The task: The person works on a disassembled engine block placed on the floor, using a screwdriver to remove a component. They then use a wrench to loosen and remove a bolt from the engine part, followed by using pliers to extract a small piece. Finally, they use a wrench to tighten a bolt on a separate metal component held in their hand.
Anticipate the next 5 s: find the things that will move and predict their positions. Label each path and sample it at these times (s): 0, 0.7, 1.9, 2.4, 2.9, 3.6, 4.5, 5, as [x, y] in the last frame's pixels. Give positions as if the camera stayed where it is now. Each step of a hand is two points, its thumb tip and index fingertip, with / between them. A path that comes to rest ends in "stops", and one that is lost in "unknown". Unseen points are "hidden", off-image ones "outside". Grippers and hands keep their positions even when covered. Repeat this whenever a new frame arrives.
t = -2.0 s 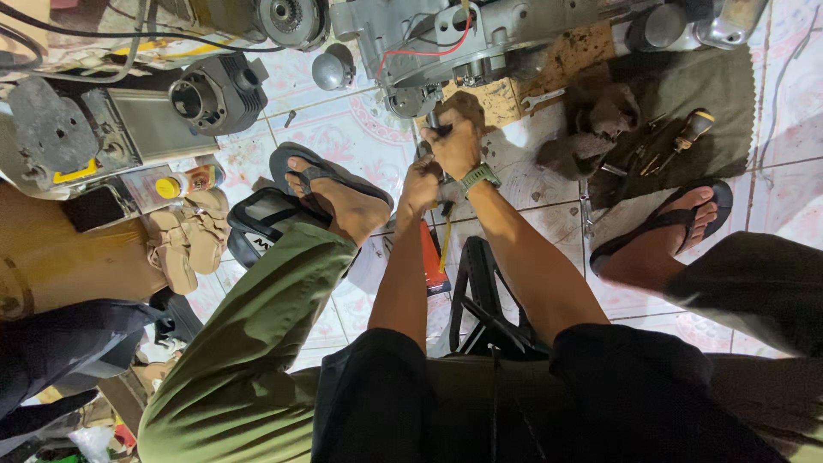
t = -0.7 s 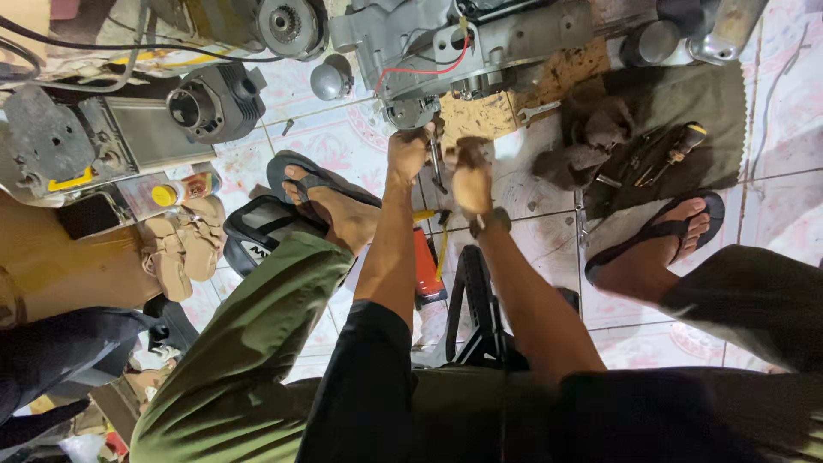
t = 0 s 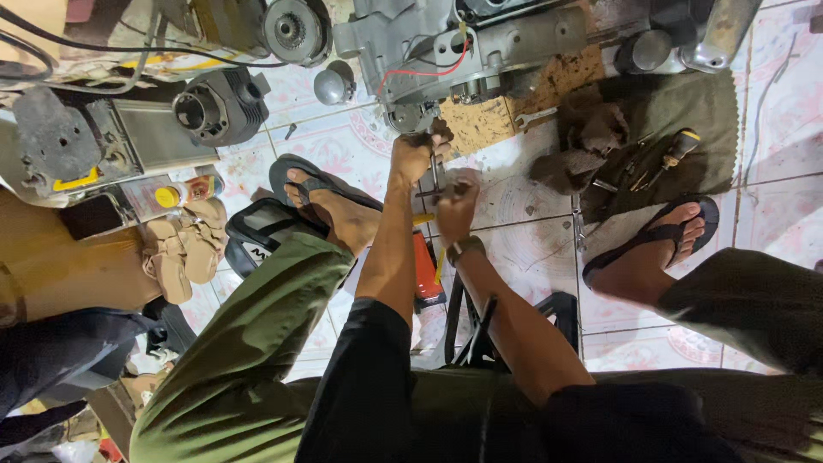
left hand: [455, 133]/[451, 139] [455, 132]/[449, 141] [444, 126]/[443, 137] [440, 131]/[434, 138] [444, 124]/[436, 132] [444, 132]/[434, 134] [440, 139]/[437, 154] [450, 134]/[437, 141]
right hand: [443, 182]/[457, 176] [455, 171]/[429, 188] [433, 179]/[427, 197] [434, 180]/[435, 185] [435, 177]/[446, 175] [456, 177]/[447, 173] [430, 158]/[432, 161] [427, 163]/[432, 171]

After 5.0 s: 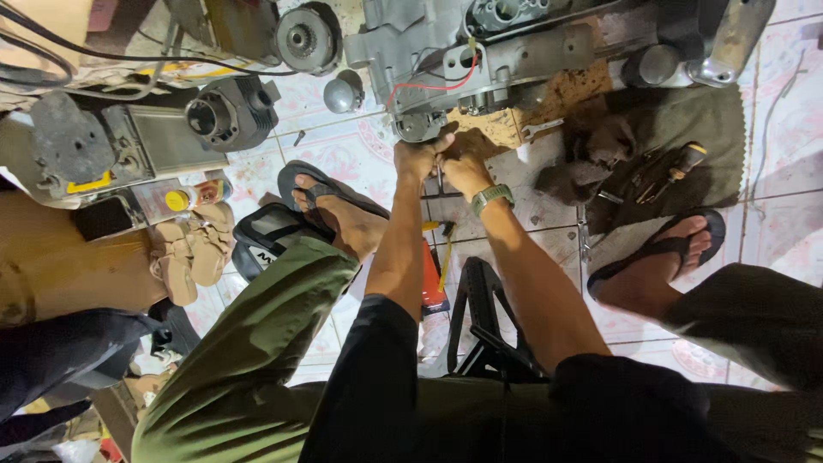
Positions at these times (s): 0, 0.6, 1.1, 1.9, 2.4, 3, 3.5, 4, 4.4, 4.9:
right hand: [433, 170]/[437, 178] [429, 159]/[430, 158] [431, 166]/[439, 161] [438, 191]/[454, 180] [442, 193]/[445, 193] [438, 191]/[437, 193] [437, 189]/[435, 190] [436, 212]/[451, 189] [446, 188]/[435, 191] [454, 180]/[437, 195]

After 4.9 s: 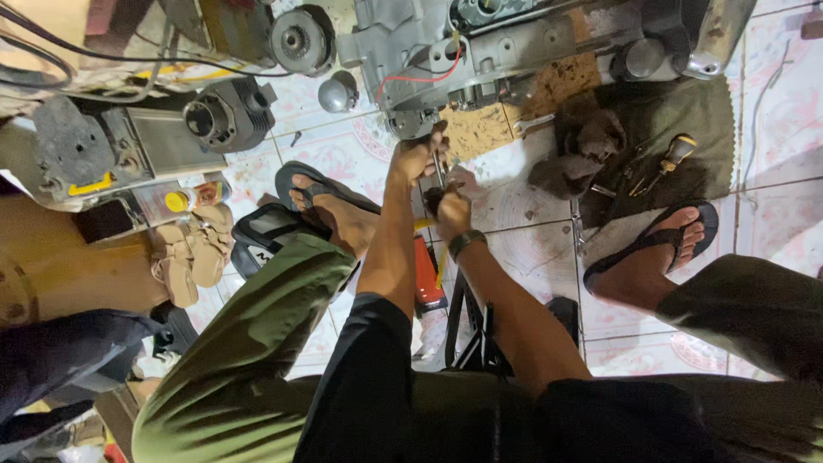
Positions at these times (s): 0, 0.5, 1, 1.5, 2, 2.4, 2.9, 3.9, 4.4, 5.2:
T-handle socket wrench: [438, 168] [440, 172] [438, 167] [440, 172] [441, 172] [437, 173] [436, 162] [451, 186] [490, 195] [488, 188]
left hand: [439, 139]/[441, 150] [444, 141]/[445, 156] [443, 140]/[443, 154] [445, 143]/[443, 155] [446, 139]/[436, 145] [447, 142]/[443, 154] [439, 141]/[434, 150] [464, 160]/[454, 170] [505, 182]/[486, 179] [486, 169]/[477, 166]
right hand: [448, 180]/[432, 195] [448, 180]/[436, 196] [427, 207]/[443, 180] [436, 188]/[449, 185] [435, 193]/[440, 189] [445, 188]/[447, 186] [431, 171]/[439, 143] [433, 213]/[447, 189] [502, 198]/[505, 201] [492, 198]/[495, 190]

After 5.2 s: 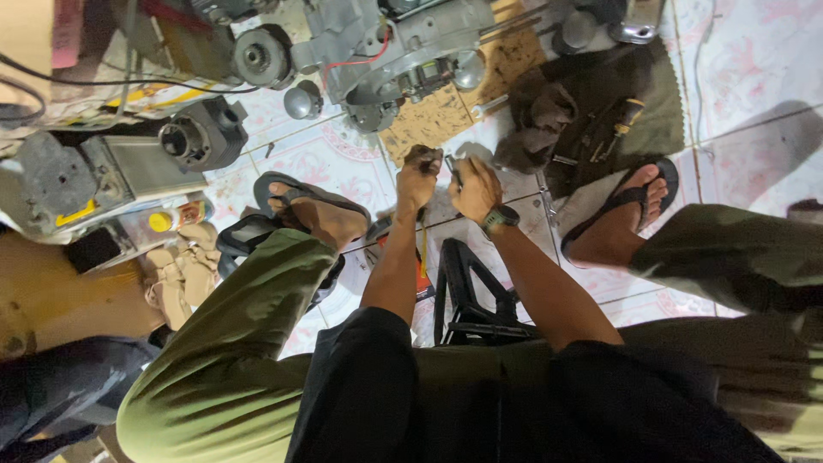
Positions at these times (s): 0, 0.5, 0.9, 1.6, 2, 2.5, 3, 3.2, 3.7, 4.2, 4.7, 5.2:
T-handle socket wrench: [455, 175] [459, 192] stops
brown rag: [538, 126] [541, 115] [471, 126] [472, 135] [501, 75] outside outside outside outside outside outside [516, 95]
left hand: [446, 155]/[440, 155] [452, 149]/[450, 161] [461, 118]/[479, 123] [483, 120]/[464, 139] [518, 127]/[499, 122] outside outside outside outside outside outside [552, 92]/[528, 82]
right hand: [455, 180]/[456, 172] [515, 139]/[523, 127] [476, 131]/[481, 125] [499, 119]/[497, 129] outside outside outside outside outside outside outside [613, 114]/[604, 110]

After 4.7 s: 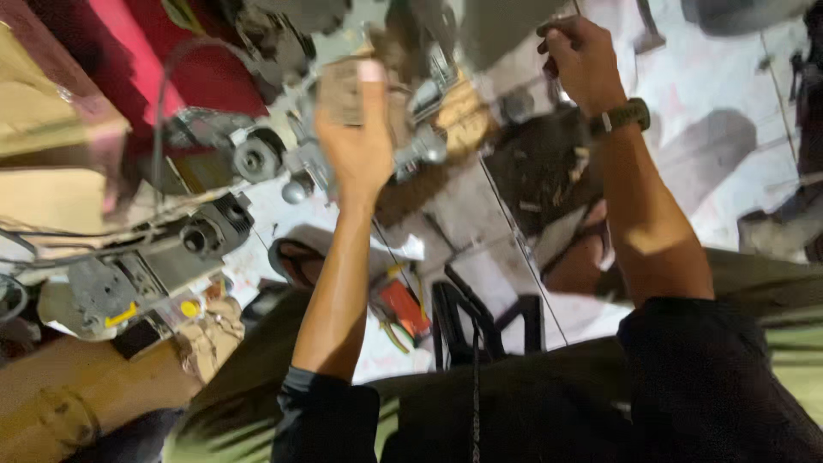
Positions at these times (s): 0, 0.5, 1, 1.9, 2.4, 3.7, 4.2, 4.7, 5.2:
brown rag: [360, 96] [477, 192] [474, 209] [497, 232] [411, 227] [351, 220] stops
small metal bolt: hidden hidden hidden [537, 193] [437, 196] [379, 189] stops
left hand: [366, 82]/[368, 80] [496, 196]/[478, 183] [493, 217]/[477, 211] [521, 228]/[500, 227] [390, 235]/[387, 233] [361, 230]/[346, 225] [358, 231]/[335, 219] stops
right hand: [551, 43]/[538, 49] [566, 170]/[559, 166] [547, 192]/[550, 187] [533, 205]/[532, 191] [428, 203]/[423, 195] [373, 181]/[378, 187] stops

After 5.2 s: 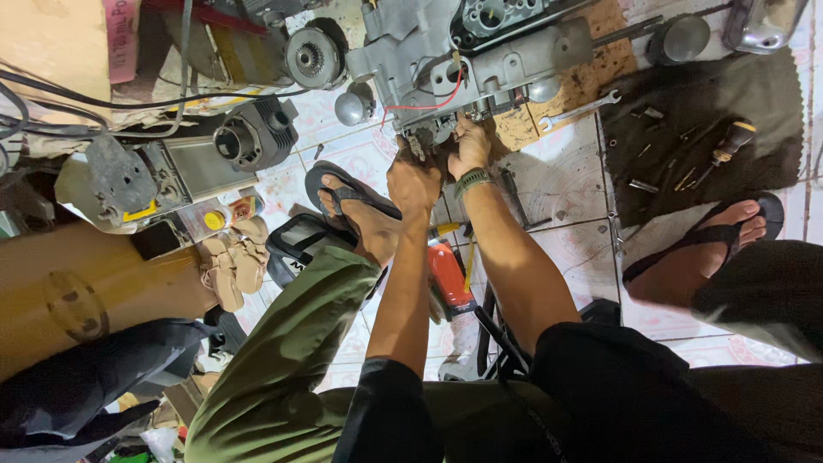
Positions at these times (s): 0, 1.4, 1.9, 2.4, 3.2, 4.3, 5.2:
brown rag: [417, 149] [417, 147] [418, 148] [417, 147] [418, 150] [388, 161] [121, 265]
left hand: [425, 161]/[397, 142] [426, 167]/[411, 152] [427, 168]/[409, 152] [424, 166]/[400, 143] [425, 167]/[405, 147] [391, 178]/[372, 162] [132, 286]/[127, 283]
right hand: [452, 105]/[456, 111] [454, 101]/[465, 101] [454, 105]/[465, 106] [459, 101]/[469, 104] [456, 99]/[466, 101] [456, 106]/[465, 115] [481, 112]/[480, 94]

